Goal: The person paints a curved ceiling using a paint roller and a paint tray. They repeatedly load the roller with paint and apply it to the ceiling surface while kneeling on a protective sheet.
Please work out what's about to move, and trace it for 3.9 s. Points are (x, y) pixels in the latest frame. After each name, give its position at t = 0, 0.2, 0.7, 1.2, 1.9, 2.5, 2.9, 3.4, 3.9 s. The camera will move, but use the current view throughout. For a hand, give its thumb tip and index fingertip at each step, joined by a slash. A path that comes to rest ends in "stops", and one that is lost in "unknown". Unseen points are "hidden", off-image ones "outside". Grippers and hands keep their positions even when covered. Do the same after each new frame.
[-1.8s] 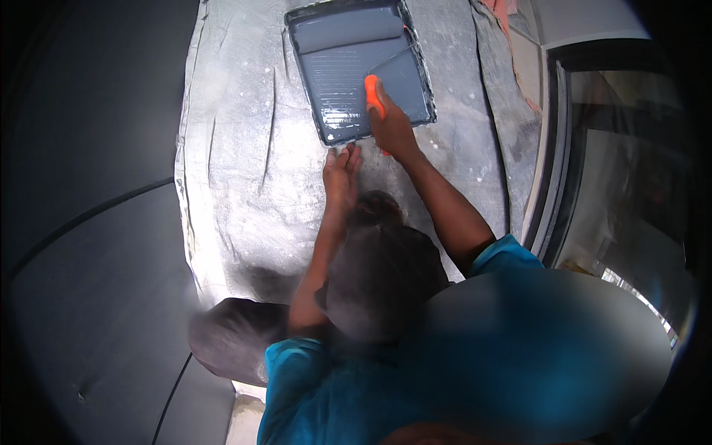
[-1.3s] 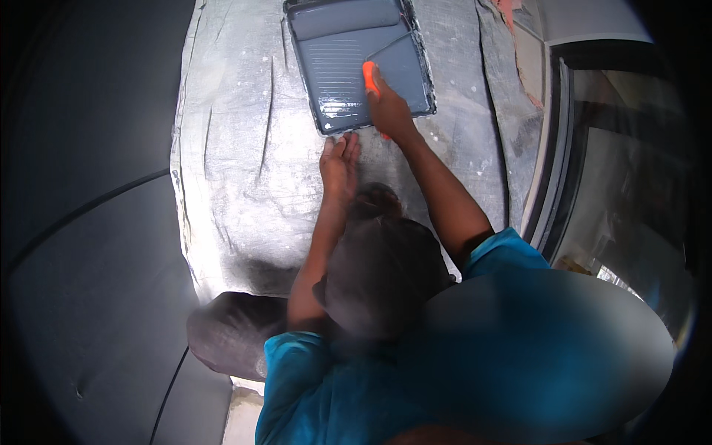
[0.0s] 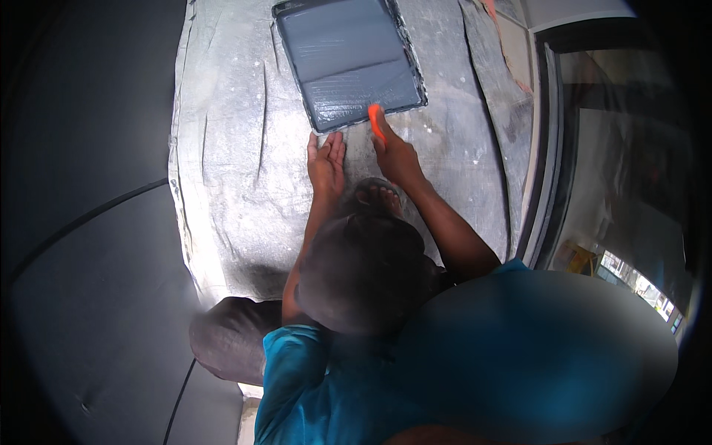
paint roller with orange handle: (375, 112) (358, 68) (372, 106) (418, 123) (252, 50) (203, 120) (198, 128) (155, 137) (30, 162)
left hand: (326, 144)/(311, 135) (326, 143)/(310, 136) (324, 144)/(306, 139) (349, 125)/(337, 117) (309, 280)/(318, 260) (241, 273)/(245, 252) (226, 255)/(222, 241) (225, 236)/(221, 226) (209, 222)/(205, 208)
right hand: (372, 140)/(379, 108) (356, 90)/(365, 63) (370, 134)/(378, 104) (414, 150)/(426, 127) (269, 68)/(266, 59) (208, 121)/(218, 120) (202, 131)/(212, 131) (166, 142)/(167, 137) (37, 174)/(39, 159)

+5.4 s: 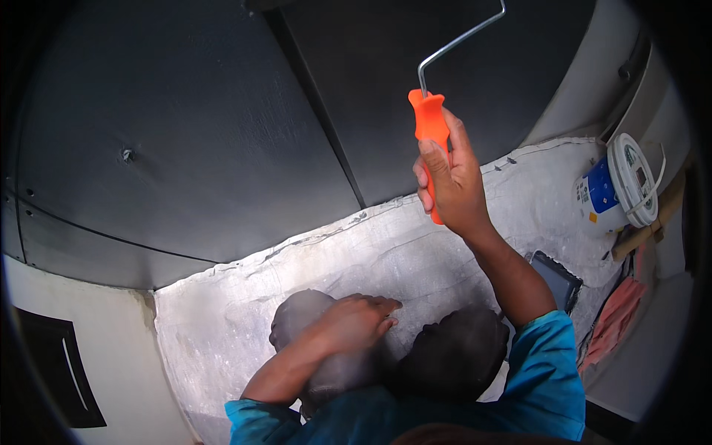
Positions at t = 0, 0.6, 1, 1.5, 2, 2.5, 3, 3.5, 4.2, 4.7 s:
paint roller with orange handle: (427, 105) (421, 239) (425, 237) (451, 202) (484, 24) (490, 8) (502, 116) (473, 211) (484, 201) (537, 98)
left hand: (393, 322)/(398, 304) (391, 325)/(392, 307) (389, 315)/(389, 302) (391, 301)/(390, 291) (394, 288)/(391, 275) (392, 289)/(390, 277) (385, 294)/(389, 282) (337, 276)/(341, 270) (351, 258)/(351, 251) (337, 259)/(336, 253)
right hand: (421, 144)/(420, 113) (419, 253)/(422, 241) (428, 246)/(424, 247) (456, 218)/(447, 207) (497, 51)/(473, 42) (500, 28)/(471, 23) (513, 139)/(494, 129) (477, 221)/(471, 222) (490, 214)/(483, 211) (548, 117)/(527, 110)

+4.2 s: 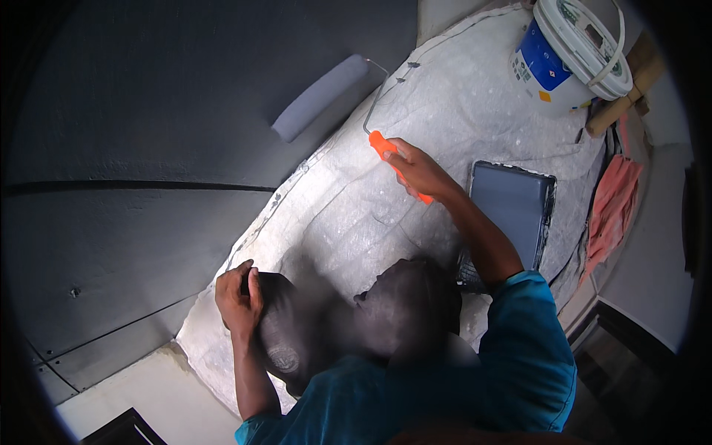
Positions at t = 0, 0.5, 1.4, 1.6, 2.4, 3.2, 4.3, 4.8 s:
paint roller with orange handle: (377, 139) (325, 2) hidden outside (403, 126) (427, 138) (402, 49) (427, 90)
left hand: (252, 270)/(249, 263) (246, 273)/(242, 268) (253, 252)/(249, 248) (251, 257)/(247, 253) (232, 272)/(231, 268) (432, 233)/(390, 192) (393, 209)/(388, 196) (425, 242)/(383, 205)
right hand: (386, 154)/(385, 149) (343, 21)/(330, 25) unknown

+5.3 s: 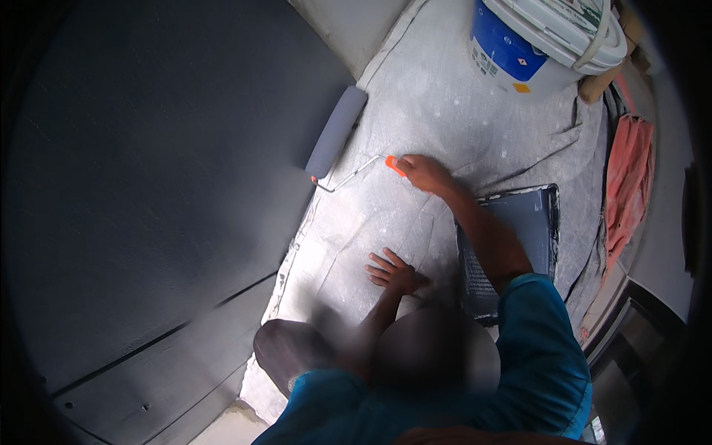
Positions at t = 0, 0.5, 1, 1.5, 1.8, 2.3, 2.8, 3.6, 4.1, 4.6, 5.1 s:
paint roller with orange handle: (392, 162) (351, 123) (332, 108) outside (231, 52) hidden hidden (306, 99) (289, 64) hidden hidden
left hand: (400, 261)/(383, 250) (391, 254)/(380, 248) (407, 261)/(381, 246) (410, 255)/(385, 244) (429, 268)/(383, 242) (321, 335)/(316, 321) (289, 372)/(278, 367) (285, 368)/(274, 363) stops
right hand: (393, 160)/(409, 173) (351, 121)/(365, 149) (338, 95)/(347, 128) outside/(188, 39) (230, 29)/(259, 80) unknown

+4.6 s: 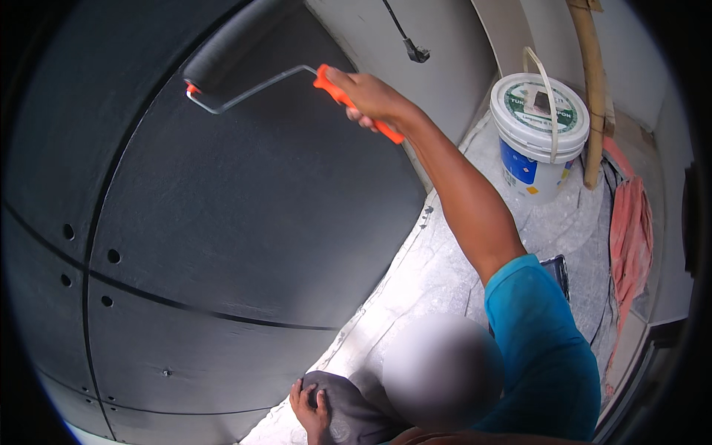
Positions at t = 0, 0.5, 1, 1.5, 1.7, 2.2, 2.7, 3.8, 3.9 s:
paint roller with orange handle: (324, 77) (316, 66) (385, 160) (435, 222) (445, 233) (447, 240) (422, 209) (299, 106) (298, 103)
left hand: (322, 393)/(315, 388) (322, 392)/(315, 387) (319, 396)/(311, 390) (311, 403)/(304, 398) (309, 403)/(301, 399) (312, 397)/(305, 393) (318, 398)/(311, 394) (316, 419)/(315, 417) (317, 422)/(315, 420)
right hand: (330, 71)/(336, 100) (321, 60)/(330, 95) (390, 157)/(388, 174) (435, 218)/(438, 231) (442, 230)/(451, 245) (444, 238)/(457, 252) (426, 209)/(424, 221) (298, 93)/(292, 107) (298, 89)/(291, 104)

